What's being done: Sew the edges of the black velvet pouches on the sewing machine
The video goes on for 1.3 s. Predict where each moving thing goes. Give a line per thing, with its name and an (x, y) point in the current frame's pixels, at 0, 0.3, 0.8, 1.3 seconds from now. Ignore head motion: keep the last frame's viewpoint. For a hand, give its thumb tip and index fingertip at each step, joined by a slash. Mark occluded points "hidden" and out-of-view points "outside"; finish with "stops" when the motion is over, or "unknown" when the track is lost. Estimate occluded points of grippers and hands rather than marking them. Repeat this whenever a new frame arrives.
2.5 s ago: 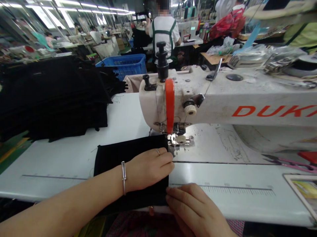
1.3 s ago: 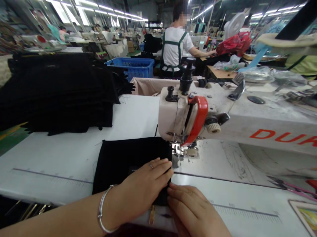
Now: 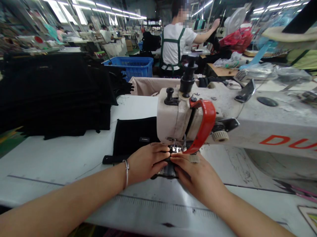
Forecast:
black velvet zipper pouch: (139, 138) (140, 135) stops
left hand: (168, 163)/(173, 157) (165, 160)/(170, 159) (167, 157)/(168, 158) (168, 156)/(170, 157)
right hand: (179, 168)/(170, 161) (181, 166)/(173, 162) (181, 165)/(180, 164) (178, 162)/(174, 162)

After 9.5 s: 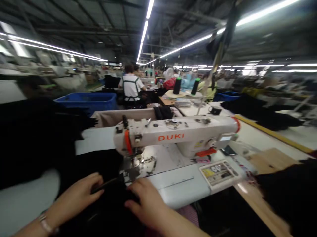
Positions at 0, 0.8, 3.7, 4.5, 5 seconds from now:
black velvet zipper pouch: (110, 207) (104, 229) hidden hidden (87, 234)
right hand: (125, 206)/(125, 194) (123, 205)/(123, 207) unknown

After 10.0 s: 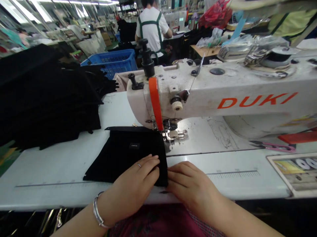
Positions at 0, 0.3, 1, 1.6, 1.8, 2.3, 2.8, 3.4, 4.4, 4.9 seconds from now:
black velvet zipper pouch: (130, 157) (131, 157) (131, 157) (129, 151) (128, 145) (129, 131) (127, 121) (124, 119) (140, 187) (139, 182)
left hand: (150, 180)/(161, 171) (156, 181)/(169, 171) (156, 191)/(168, 187) (157, 183)/(167, 182) (157, 173)/(165, 172) (158, 153)/(164, 152) (158, 136)/(161, 136) (153, 133)/(159, 131) (160, 149)/(162, 147) (147, 224)/(164, 198)
right hand: (169, 189)/(166, 190) (171, 189)/(171, 194) (175, 195)/(170, 196) (171, 193)/(161, 184) (169, 184)/(159, 175) (168, 162)/(160, 156) (169, 154)/(161, 146) (168, 153)/(160, 147) (170, 159)/(159, 155) (187, 231)/(171, 225)

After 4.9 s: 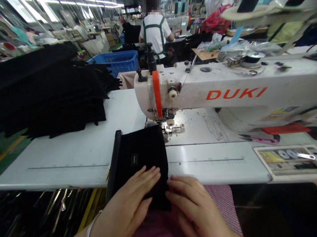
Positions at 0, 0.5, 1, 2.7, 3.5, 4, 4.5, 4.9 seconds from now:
black velvet zipper pouch: (140, 165) (138, 167) (138, 168) (137, 155) (139, 131) (138, 119) (139, 108) (138, 108)
left hand: (145, 199)/(161, 177) (145, 207)/(156, 198) (157, 224)/(167, 215) (153, 175)/(164, 162) (158, 155)/(161, 157) (156, 140)/(160, 140) unknown
right hand: (179, 205)/(166, 199) (160, 204)/(161, 215) (160, 217)/(161, 228) (165, 187)/(161, 195) (165, 164)/(159, 162) (166, 146)/(160, 143) (167, 138)/(162, 133) (166, 138)/(163, 134)

